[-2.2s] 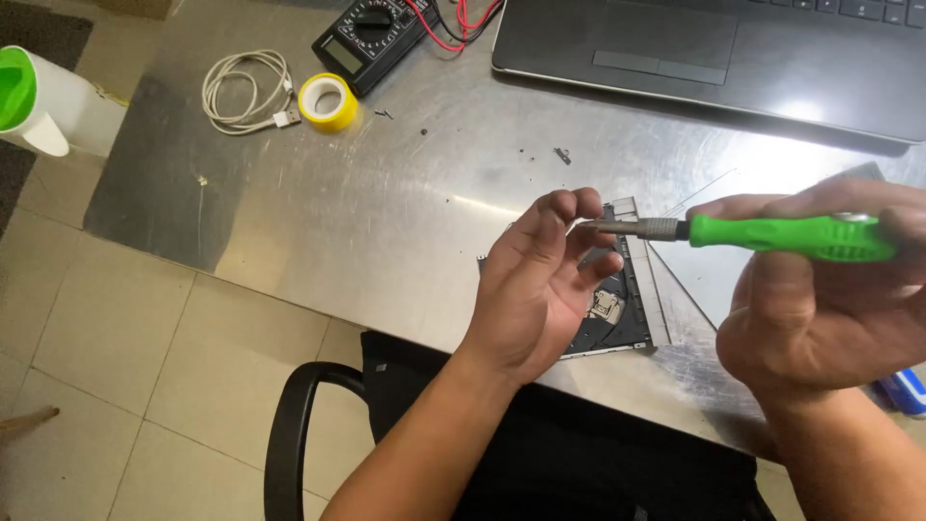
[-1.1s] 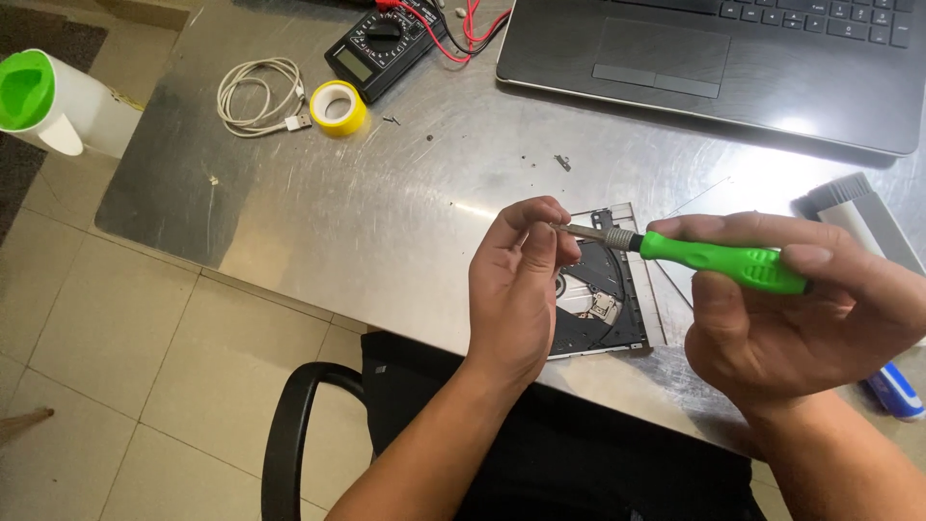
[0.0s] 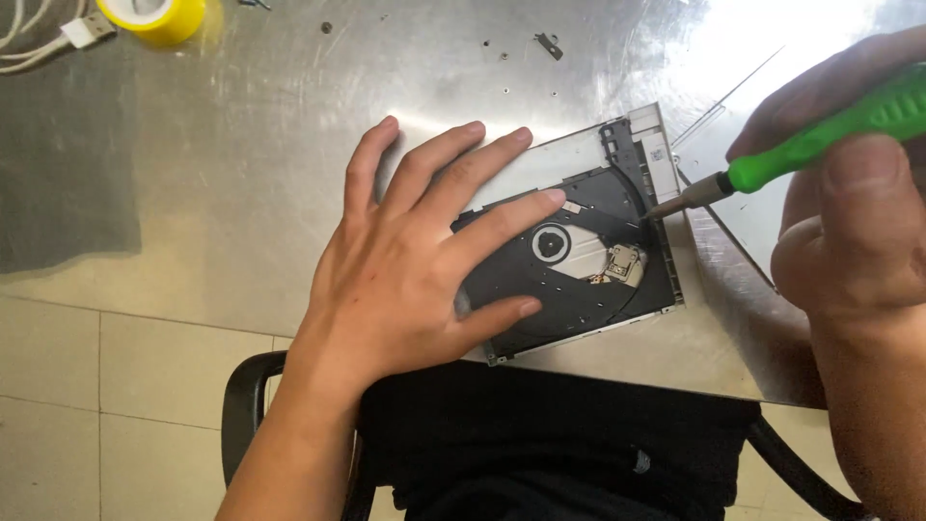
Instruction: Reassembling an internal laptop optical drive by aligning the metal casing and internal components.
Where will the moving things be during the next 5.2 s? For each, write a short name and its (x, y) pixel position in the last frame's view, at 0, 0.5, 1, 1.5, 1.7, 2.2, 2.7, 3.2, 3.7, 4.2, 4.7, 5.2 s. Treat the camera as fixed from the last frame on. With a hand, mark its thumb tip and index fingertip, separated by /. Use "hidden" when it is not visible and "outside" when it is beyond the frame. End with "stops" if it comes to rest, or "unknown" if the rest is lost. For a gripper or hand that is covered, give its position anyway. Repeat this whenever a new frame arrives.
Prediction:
green-handled screwdriver: (796, 152) (728, 209) (707, 224) (683, 244) (698, 239) (686, 243) (674, 246) (706, 248) (676, 254) (686, 245) (823, 182) (824, 191)
tiny screw: (641, 219) (618, 239) (607, 241) hidden hidden hidden hidden hidden hidden hidden hidden hidden
left hand: (547, 298)/(556, 193) (547, 284)/(536, 155) (545, 283)/(533, 157) (290, 149)/(197, 51) (278, 147)/(198, 59) (553, 372)/(554, 306) (547, 368)/(553, 307) (550, 371)/(551, 308) (545, 369)/(550, 307) (552, 375)/(567, 304) (582, 400)/(627, 279) (587, 400)/(638, 274)
right hand: (868, 122)/(776, 128) (740, 228)/(792, 161) (711, 241)/(768, 182) (736, 233)/(724, 206) (731, 256)/(779, 214) (728, 252)/(741, 211) (716, 244)/(730, 232) (724, 266)/(796, 230) (684, 246)/(667, 234) (684, 269)/(749, 219) (877, 177)/outside (863, 203)/outside

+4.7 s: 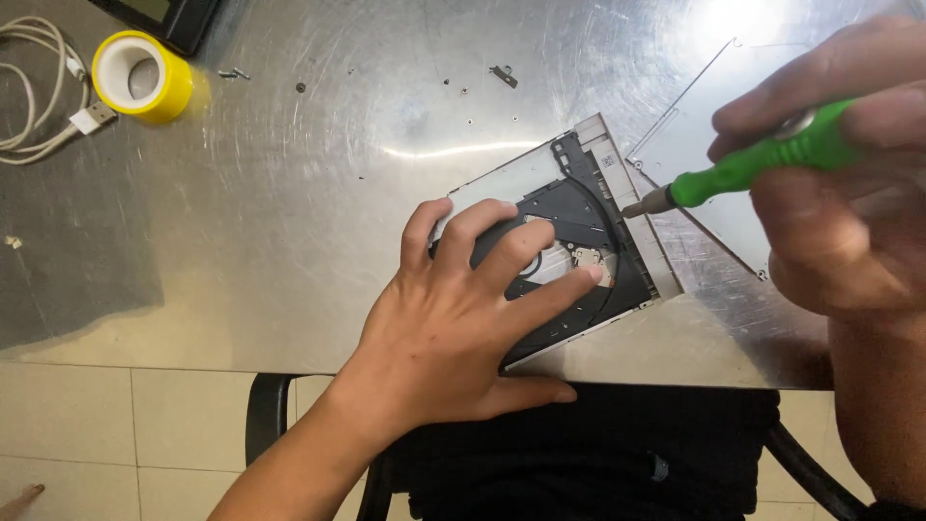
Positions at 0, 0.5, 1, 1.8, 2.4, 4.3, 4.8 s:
green-handled screwdriver: (738, 171) (738, 179) (728, 184) (711, 194) (655, 223) hidden hidden
left hand: (569, 398)/(589, 278) (573, 398)/(597, 273) (578, 386)/(565, 255) (563, 362)/(603, 278) (565, 367)/(591, 276) (334, 196)/(304, 129) (332, 201)/(319, 140)
right hand: (786, 161)/(844, 118) (779, 185)/(856, 142) (760, 189)/(833, 145) (727, 206)/(790, 164) (650, 241)/(681, 184) unknown

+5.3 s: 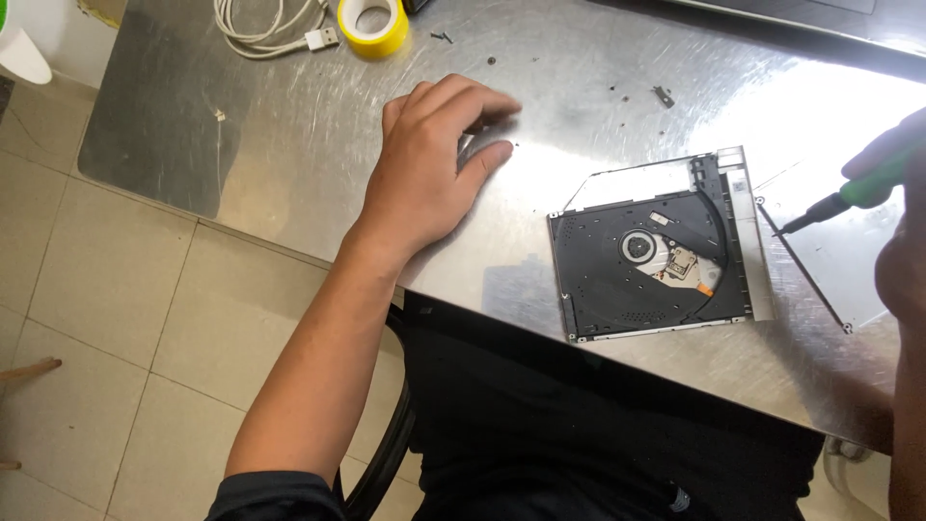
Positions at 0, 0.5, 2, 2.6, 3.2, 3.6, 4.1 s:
green-handled screwdriver: (871, 187) outside outside (840, 257) (803, 212) (798, 199) (811, 202)
tiny screw: (517, 145) hidden (703, 176) (675, 166) (638, 147) (622, 147) (626, 144)
left hand: (508, 151)/(517, 116) (542, 144)/(549, 142) (700, 172)/(681, 133) (689, 166)/(646, 117) (644, 150)/(594, 99) (632, 155)/(577, 105) (667, 164)/(599, 93)
right hand: (902, 153)/(858, 181) outside/(908, 139) outside (864, 273)/(883, 257) (782, 254)/(899, 276) (779, 220)/(887, 233) (794, 224)/(894, 255)

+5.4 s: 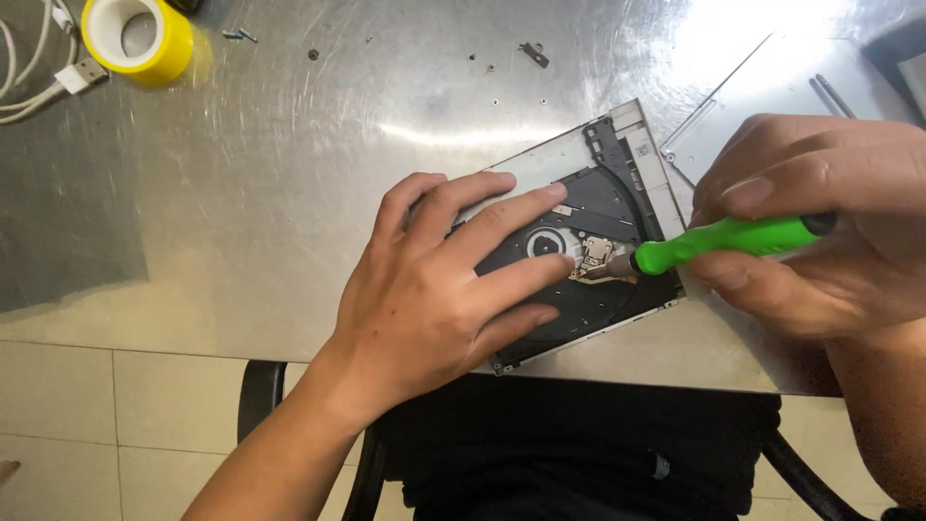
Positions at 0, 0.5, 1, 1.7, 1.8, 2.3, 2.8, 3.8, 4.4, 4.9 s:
green-handled screwdriver: (702, 245) (683, 246) (654, 266) (643, 289) (623, 285) (645, 284) (634, 283) (648, 280) (643, 286) (642, 277)
left hand: (558, 297)/(552, 265) (558, 294)/(546, 280) (553, 293)/(540, 286) (557, 294)/(548, 282) (557, 297)/(546, 283) (550, 298)/(551, 282) (551, 300)/(545, 287) (554, 302)/(556, 280) (555, 302)/(554, 281) (575, 370)/(561, 274)
right hand: (698, 262)/(738, 197) (687, 269)/(715, 205) (698, 299)/(679, 214) (644, 328)/(706, 298) (686, 336)/(683, 282) (645, 326)/(720, 283) (683, 280)/(708, 272) (641, 315)/(742, 275) (640, 304)/(731, 285) (646, 288)/(706, 263)

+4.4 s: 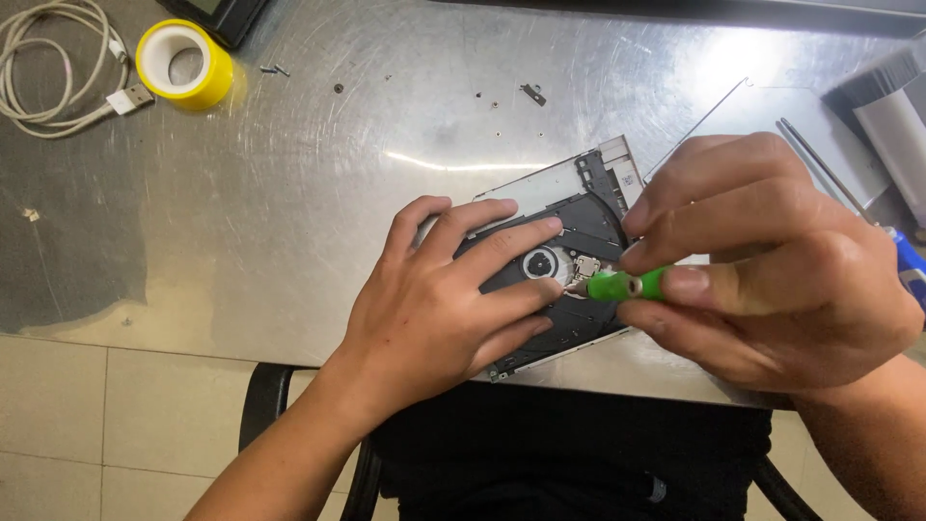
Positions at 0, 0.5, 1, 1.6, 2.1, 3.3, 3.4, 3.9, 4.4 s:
green-handled screwdriver: (619, 285) (618, 278) (865, 16) (691, 68) (733, 72) stops
laptop optical drive: (558, 262) (558, 260) (568, 280) (570, 290) (553, 324) (537, 414) (546, 422) (635, 459) outside
gray metal drive cover: (741, 123) (741, 123) (741, 123) (741, 123) (793, 246) outside outside outside outside
left hand: (548, 309)/(547, 290) (565, 373)/(553, 283) (535, 381)/(563, 261) (527, 397)/(462, 228) (501, 410)/(428, 248) (433, 473)/(510, 406) (423, 480)/(519, 403) (540, 492)/(566, 409) (567, 491)/(663, 452)
right hand: (620, 306)/(693, 287) (625, 291)/(672, 267) (850, 28)/outside (718, 95)/(690, 68) (707, 331)/(738, 246) outside outside outside/(677, 475) outside

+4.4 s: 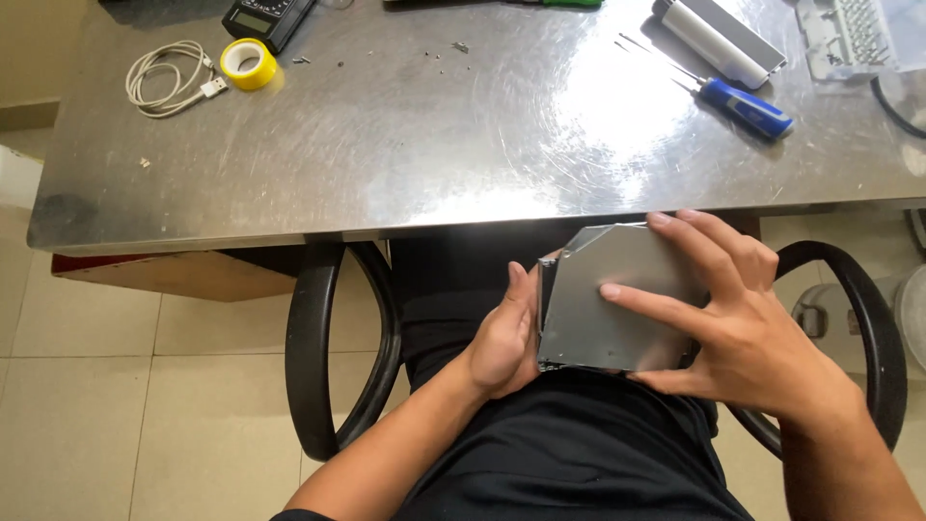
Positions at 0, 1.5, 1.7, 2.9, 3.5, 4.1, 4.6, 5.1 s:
laptop optical drive: (608, 300) (581, 300) (594, 296) (609, 296) (575, 281) (580, 280) (592, 271) (616, 266)
gray metal drive cover: (619, 297) (585, 302) (597, 300) (611, 299) (582, 280) (586, 279) (596, 271) (617, 268)
left hand: (514, 263)/(590, 249) (530, 311)/(541, 275) (538, 307)/(552, 269) (534, 279)/(574, 257) (457, 250)/(553, 226) (460, 245)/(576, 230) (488, 229)/(585, 224) (526, 216)/(586, 211)
right hand: (619, 375)/(609, 296) (603, 361)/(553, 315) (609, 357)/(568, 315) (613, 370)/(584, 298) (628, 368)/(555, 272) (649, 380)/(561, 268) (630, 366)/(568, 260) (641, 365)/(592, 254)

